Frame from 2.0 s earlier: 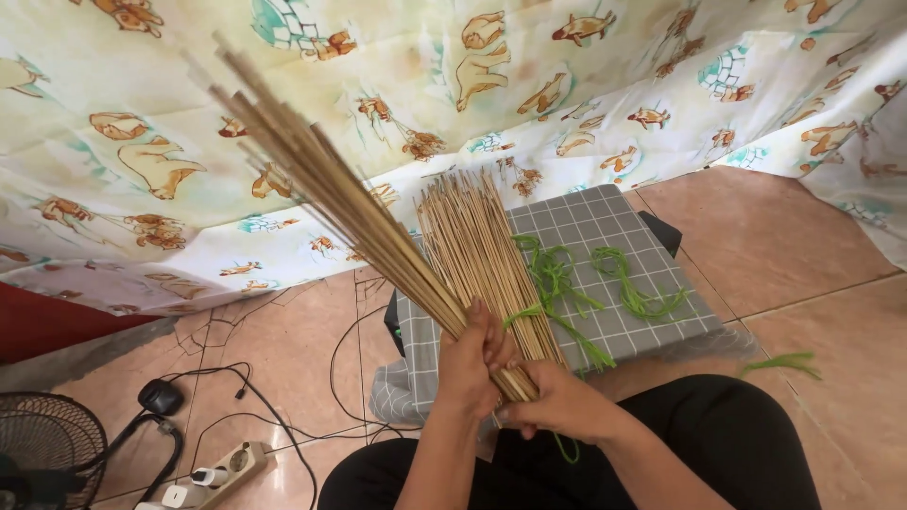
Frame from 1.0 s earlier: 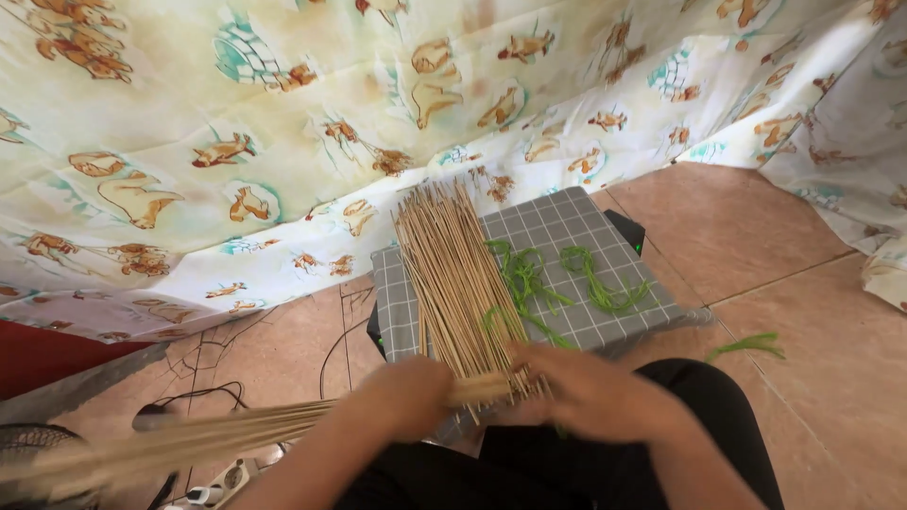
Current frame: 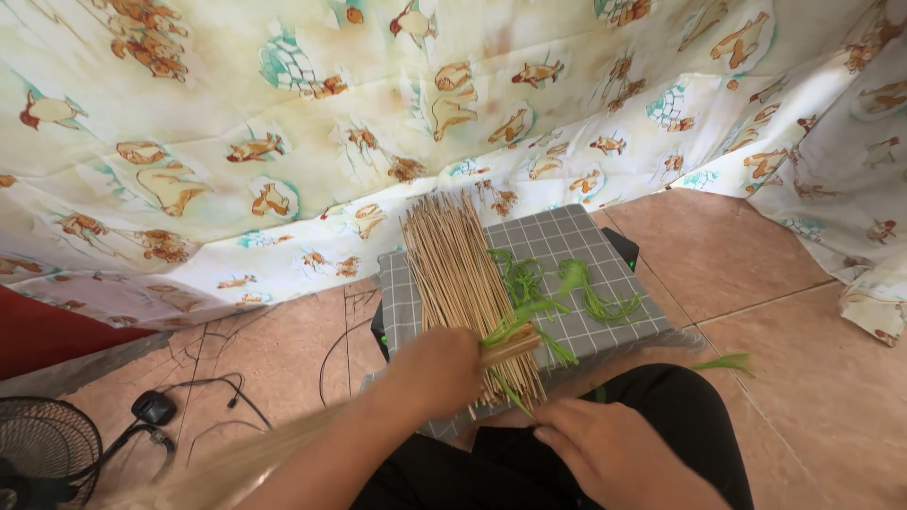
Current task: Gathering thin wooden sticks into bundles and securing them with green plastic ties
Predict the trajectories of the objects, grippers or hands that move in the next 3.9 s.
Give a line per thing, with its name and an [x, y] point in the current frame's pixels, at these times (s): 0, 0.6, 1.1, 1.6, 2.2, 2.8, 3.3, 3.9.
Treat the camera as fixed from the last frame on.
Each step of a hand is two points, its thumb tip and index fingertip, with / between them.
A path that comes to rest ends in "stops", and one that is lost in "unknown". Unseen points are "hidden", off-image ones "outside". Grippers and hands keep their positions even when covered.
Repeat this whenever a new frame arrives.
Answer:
bundle of thin wooden sticks: [291, 446] [274, 440] [282, 439] [299, 464] [328, 437] [344, 427] [325, 455] [484, 458]
green plastic tie: [513, 326] [513, 359] [511, 375] [522, 381] [542, 387] [586, 446] [558, 435] [502, 325]
left hand: [463, 371]/[460, 374] [451, 362]/[444, 368] [457, 370]/[450, 377] [472, 382]/[467, 386] [493, 395]/[486, 397] [525, 437]/[513, 437] [504, 431]/[493, 433] [485, 363]/[506, 358]
right hand: [547, 440]/[536, 427] [523, 452]/[510, 434] [531, 471]/[539, 461] [543, 483]/[560, 483] [574, 456]/[590, 458] [603, 402]/[570, 413] [575, 403]/[579, 416] [556, 435]/[548, 422]

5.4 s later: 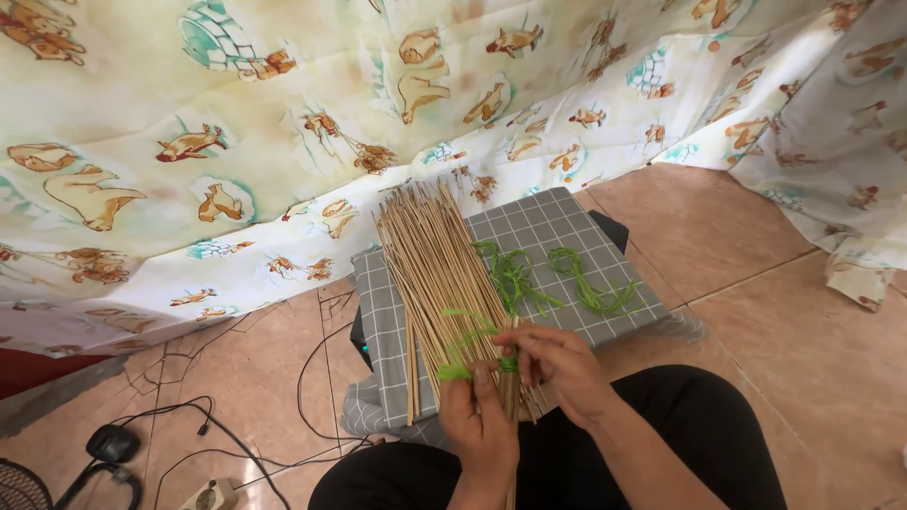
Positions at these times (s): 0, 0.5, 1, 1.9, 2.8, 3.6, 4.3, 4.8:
bundle of thin wooden sticks: [510, 475] [508, 470] [493, 475] [485, 463] [487, 463] [494, 460] [487, 462] [473, 461]
green plastic tie: [478, 357] [482, 356] [495, 375] [520, 355] [519, 340] [514, 359] [508, 342] [485, 364]
left hand: [482, 373]/[498, 372] [489, 373]/[495, 365] [483, 405]/[488, 393] [484, 371]/[493, 374] [498, 354]/[489, 341] [497, 357]/[503, 369] [502, 352]/[505, 361] [456, 337]/[459, 312]
right hand: [525, 346]/[499, 340] [502, 374]/[485, 350] [503, 376]/[483, 369] [507, 363]/[497, 354] [507, 336]/[504, 338] [522, 377]/[543, 335] [521, 366]/[517, 351] [519, 379]/[524, 390]

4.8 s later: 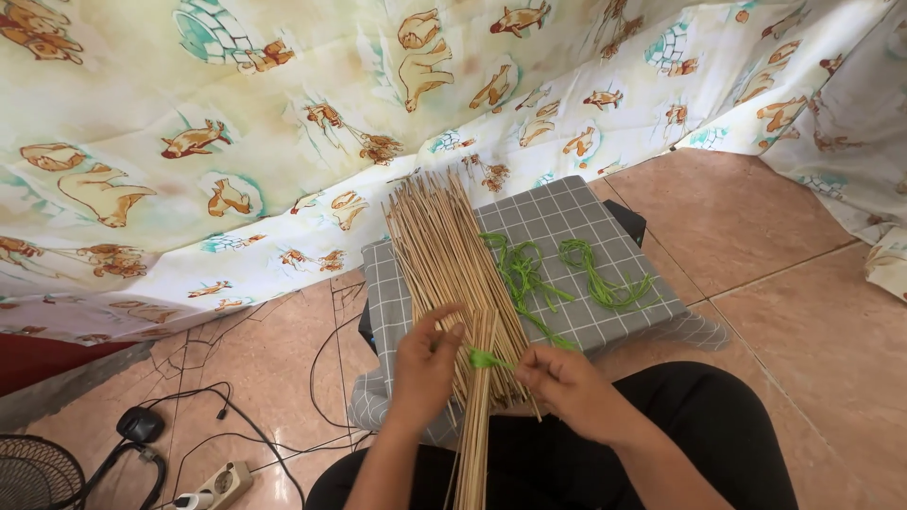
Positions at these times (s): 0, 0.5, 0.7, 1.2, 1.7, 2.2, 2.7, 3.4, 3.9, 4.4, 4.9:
bundle of thin wooden sticks: [472, 456] [488, 457] [513, 442] [681, 244] [604, 221] [598, 243] stops
green plastic tie: [486, 360] [495, 369] [488, 330] [703, 362] [662, 338] [643, 298] stops
left hand: [458, 332]/[462, 307] [465, 347]/[473, 323] [469, 351]/[453, 307] [424, 336]/[424, 322] [411, 333]/[394, 325] [446, 335]/[428, 332] [491, 357]/[479, 318] [490, 355]/[480, 318] [491, 352]/[479, 325] stops
right hand: [521, 376]/[526, 388] [504, 400]/[482, 391] [529, 377]/[518, 366] [705, 320]/[721, 315] [621, 277]/[642, 265] [555, 341]/[561, 296] [527, 377]/[520, 344] [513, 376]/[519, 332] [535, 371]/[523, 341] [505, 376]/[517, 330] [511, 379]/[517, 329]

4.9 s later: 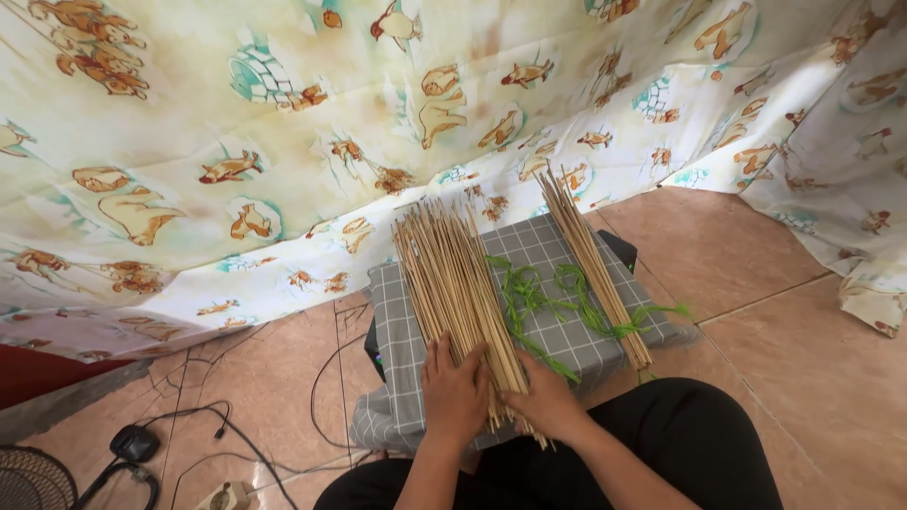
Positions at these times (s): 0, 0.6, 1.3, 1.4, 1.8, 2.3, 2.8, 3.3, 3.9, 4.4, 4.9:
bundle of thin wooden sticks: [489, 329] [491, 328] [495, 333] [498, 334] [511, 333] [504, 336] [513, 337] [554, 326] [540, 309] [489, 289] [387, 250]
left hand: [485, 370]/[482, 345] [499, 372]/[482, 345] [493, 374]/[485, 347] [493, 371]/[486, 345] [492, 374]/[484, 347] [492, 374]/[486, 346] [492, 374]/[485, 348] [495, 374]/[488, 347] [490, 312]/[451, 297] [474, 309]/[495, 300] [452, 283]/[444, 280]
right hand: [509, 400]/[515, 352] [516, 402]/[528, 357] [504, 398]/[530, 356] [523, 401]/[534, 354] [537, 401]/[536, 360] [519, 398]/[529, 355] [534, 397]/[535, 354] [587, 391]/[572, 361] [587, 406]/[570, 358] [558, 407]/[540, 354] [498, 405]/[482, 329]

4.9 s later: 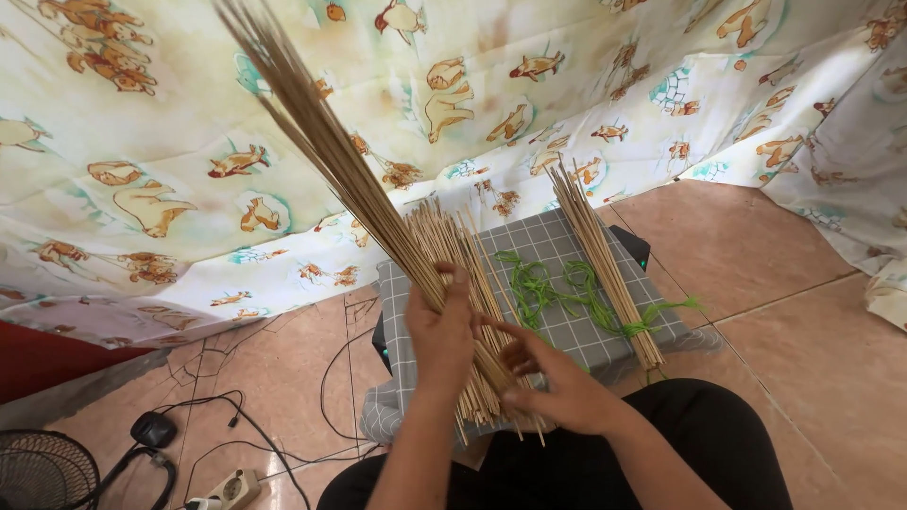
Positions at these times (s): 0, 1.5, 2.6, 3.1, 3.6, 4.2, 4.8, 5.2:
bundle of thin wooden sticks: [397, 241] [384, 240] [407, 238] [356, 255] [367, 254] [356, 248] [370, 239] [386, 288]
few thin wooden sticks: hidden hidden hidden hidden [510, 326] [514, 318] [556, 295] [447, 316]
left hand: [461, 275]/[453, 272] [423, 306]/[422, 332] [449, 329]/[453, 322] [414, 319]/[418, 322] [417, 317]/[423, 321] [417, 318]/[424, 323] [426, 317]/[436, 335] [458, 332]/[474, 326]
right hand: [505, 398]/[491, 322] [642, 301]/[634, 296] [542, 322]/[547, 319] [548, 377]/[550, 364] [536, 391]/[532, 359] [544, 378]/[549, 375] [600, 351]/[600, 355] [525, 390]/[516, 400]

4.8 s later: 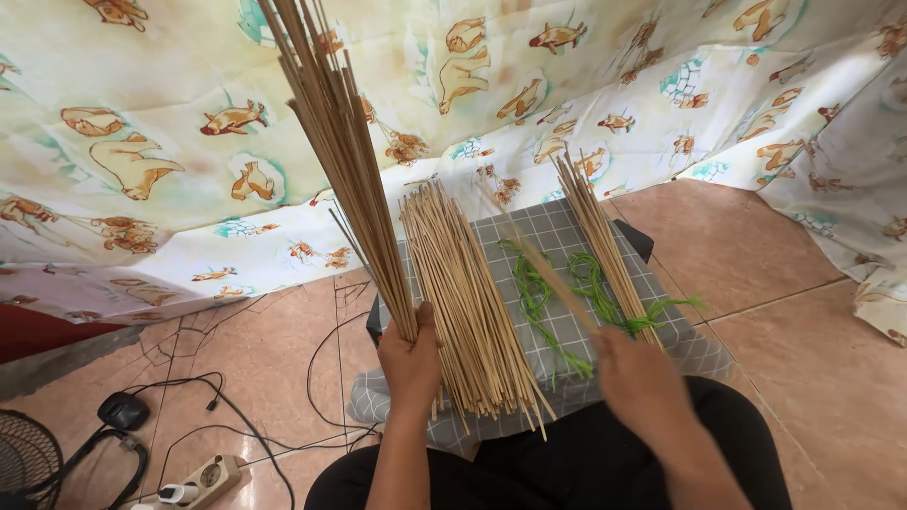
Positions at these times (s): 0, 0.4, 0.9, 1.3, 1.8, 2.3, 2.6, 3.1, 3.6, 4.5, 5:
bundle of thin wooden sticks: [368, 220] [384, 272] [344, 275] [355, 241] [352, 237] [346, 267] [362, 274] [349, 306] [312, 266] [344, 269] [363, 218]
few thin wooden sticks: [560, 286] [447, 304] hidden hidden hidden hidden hidden hidden hidden hidden hidden
few thin wooden sticks: hidden hidden hidden hidden [516, 313] [530, 304] [427, 312] hidden hidden hidden hidden
green plastic tie: [556, 340] [556, 340] [556, 340] [556, 340] [556, 340] [556, 340] [556, 340] [556, 340] [556, 340] [556, 340] [542, 291]
left hand: [426, 305]/[435, 323] [459, 321]/[475, 316] [434, 316]/[432, 308] [421, 304]/[429, 305] [422, 306]/[428, 306] [438, 317]/[455, 323] [470, 329]/[475, 310] [459, 334]/[463, 322] [408, 307]/[412, 301] [447, 323]/[450, 306] [410, 305]/[418, 292]
right hand: [604, 345]/[602, 349] [527, 383]/[516, 393] [523, 367]/[523, 358] [535, 386]/[537, 360] [539, 371]/[546, 364] [555, 369]/[539, 352] [497, 379]/[485, 360] [530, 362]/[493, 360] [533, 366]/[540, 359] [535, 354]/[526, 338] [561, 301]/[562, 289]

